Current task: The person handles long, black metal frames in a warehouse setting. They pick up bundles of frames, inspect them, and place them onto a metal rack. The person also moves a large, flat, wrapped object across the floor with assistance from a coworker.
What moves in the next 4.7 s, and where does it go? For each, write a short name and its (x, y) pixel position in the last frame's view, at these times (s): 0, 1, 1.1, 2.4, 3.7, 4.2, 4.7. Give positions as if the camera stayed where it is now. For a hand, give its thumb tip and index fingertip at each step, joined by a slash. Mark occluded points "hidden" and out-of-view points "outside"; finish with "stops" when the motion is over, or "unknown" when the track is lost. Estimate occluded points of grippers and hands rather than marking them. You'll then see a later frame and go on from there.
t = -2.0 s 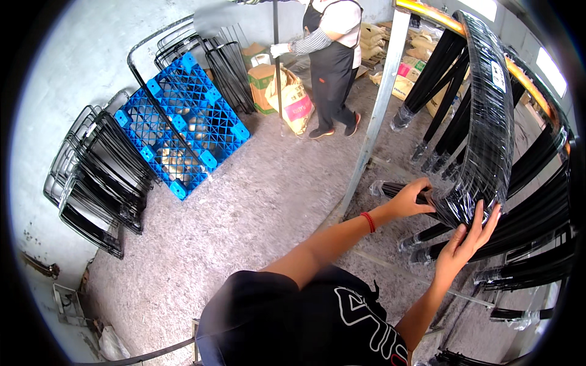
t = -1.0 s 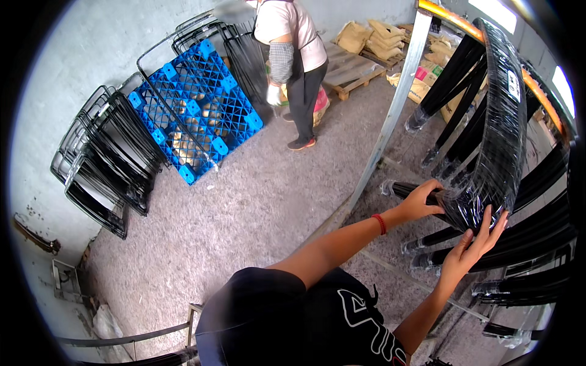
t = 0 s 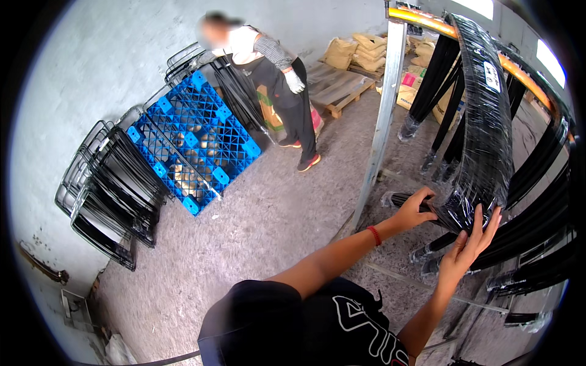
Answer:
wide plastic-wrapped bundle of black U-frames with white label: (484, 146) (474, 151) (474, 151) (471, 151) (435, 25) (397, 1) outside
left hand: (434, 218)/(434, 196) (428, 218)/(429, 198) (428, 218)/(429, 197) (408, 218)/(412, 201) (420, 27)/outside (343, 34)/(314, 12) (327, 46)/(298, 21)
right hand: (470, 229)/(480, 206) (463, 232)/(471, 209) (463, 232)/(471, 209) (454, 235)/(492, 228) (472, 111)/(456, 83) outside outside

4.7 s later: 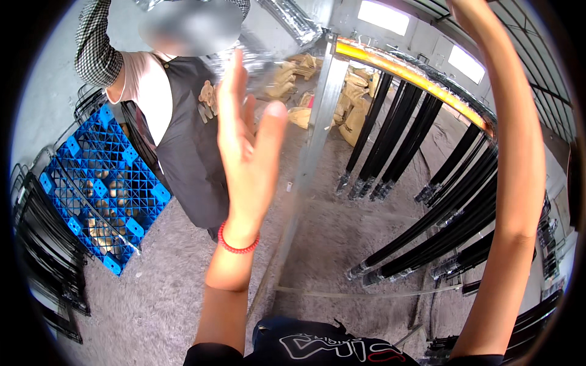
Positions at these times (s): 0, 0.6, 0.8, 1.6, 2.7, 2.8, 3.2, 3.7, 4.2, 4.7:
narrow bundle of long black U-frames with wrapped ends: (444, 210) (444, 210) (444, 210) (444, 210) (444, 210) (444, 210) (457, 164) (477, 180) (473, 189) (468, 187)
left hand: (286, 106)/(244, 59) (288, 273)/(291, 269) (263, 288)/(264, 287) (374, 326)/(378, 323) (378, 252)/(381, 250) (381, 246)/(383, 243) (427, 216)/(426, 191) (440, 213)/(436, 201) (439, 211)/(432, 201) (434, 209)/(425, 200)
right hand: outside (336, 273)/(332, 268) (349, 301)/(345, 297) (400, 314)/(398, 309) (448, 206)/(463, 201) (451, 201)/(466, 193) (440, 201)/(452, 185) (447, 193)/(452, 185) (443, 194)/(454, 187) (440, 193)/(450, 186)

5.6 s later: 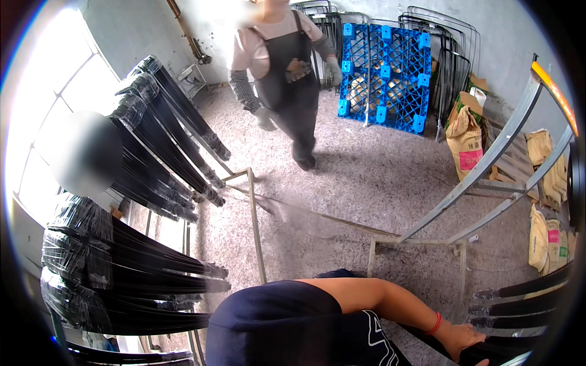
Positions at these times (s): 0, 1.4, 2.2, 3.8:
narrow bundle of long black U-frames with wrapped ends: (508, 350) hidden hidden (506, 147)

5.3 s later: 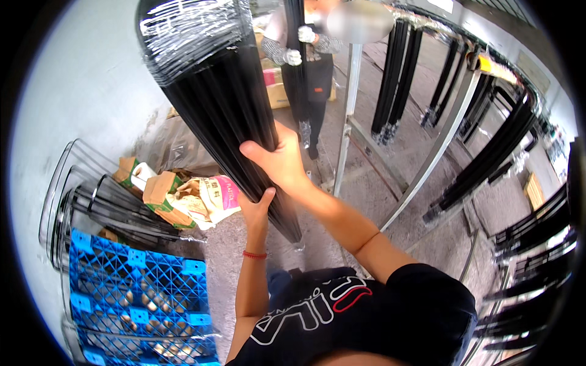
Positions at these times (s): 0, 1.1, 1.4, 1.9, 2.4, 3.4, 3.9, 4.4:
narrow bundle of long black U-frames with wrapped ends: (224, 105) (286, 49) (309, 41) (335, 29) (363, 20) (428, 27) (463, 47) (480, 58)
left hand: (271, 187)/(261, 173) (286, 85)/(284, 81) (302, 70)/(302, 67) (328, 50)/(329, 48) (357, 37)/(357, 37) (424, 39)/(423, 38) (456, 54)/(455, 53) (478, 61)/(477, 60)
right hand: (240, 147)/(244, 125) (276, 51)/(281, 52) (299, 40)/(303, 45) (327, 27)/(330, 31) (360, 18)/(360, 22) (430, 26)/(428, 29) (465, 47)/(461, 47) (480, 64)/(476, 63)

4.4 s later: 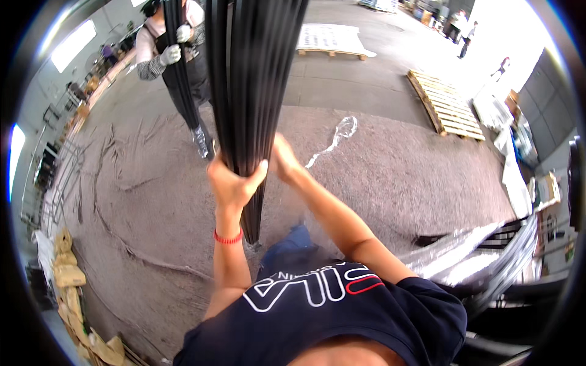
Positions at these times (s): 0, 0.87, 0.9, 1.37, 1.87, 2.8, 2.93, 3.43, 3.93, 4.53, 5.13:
narrow bundle of long black U-frames with wrapped ends: (249, 82) (338, 39) (337, 38) (350, 23) (352, 20) (355, 25) (354, 25) (350, 23) (345, 23) (348, 28) (350, 29)
left hand: (262, 161)/(246, 146) (302, 93)/(307, 98) (302, 91)/(308, 96) (307, 61)/(315, 66) (327, 35)/(330, 41) (331, 36)/(334, 41) (333, 33)/(336, 38) (335, 33)/(335, 38) (337, 33)/(339, 37) (350, 41)/(352, 44) (354, 44)/(355, 47)
right hand: (272, 123)/(246, 130) (321, 46)/(318, 47) (322, 44)/(319, 45) (333, 30)/(334, 30) (341, 31)/(340, 31) (350, 31)/(349, 28) (350, 31)/(349, 29) (349, 29)/(346, 28) (346, 30)/(343, 29) (349, 33)/(345, 33) (351, 33)/(348, 33)

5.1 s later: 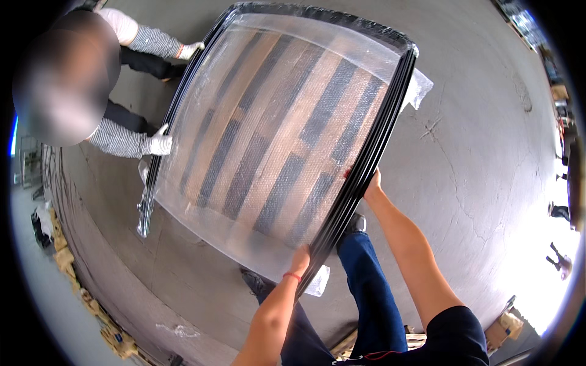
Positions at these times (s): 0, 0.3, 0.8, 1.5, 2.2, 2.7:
narrow bundle of long black U-frames with wrapped ends: (366, 165) (357, 160) (345, 163) (335, 175) (328, 192) (328, 192)
left hand: (306, 244)/(307, 250) (308, 232)/(309, 237) (301, 218)/(301, 225) (317, 230)/(315, 228) (189, 324)/(193, 323) (186, 338)/(191, 335)
right hand: (372, 161)/(354, 164) (368, 151)/(351, 153) (359, 150)/(341, 151) (376, 215)/(362, 215) (346, 353)/(345, 344) (251, 364)/(250, 354)

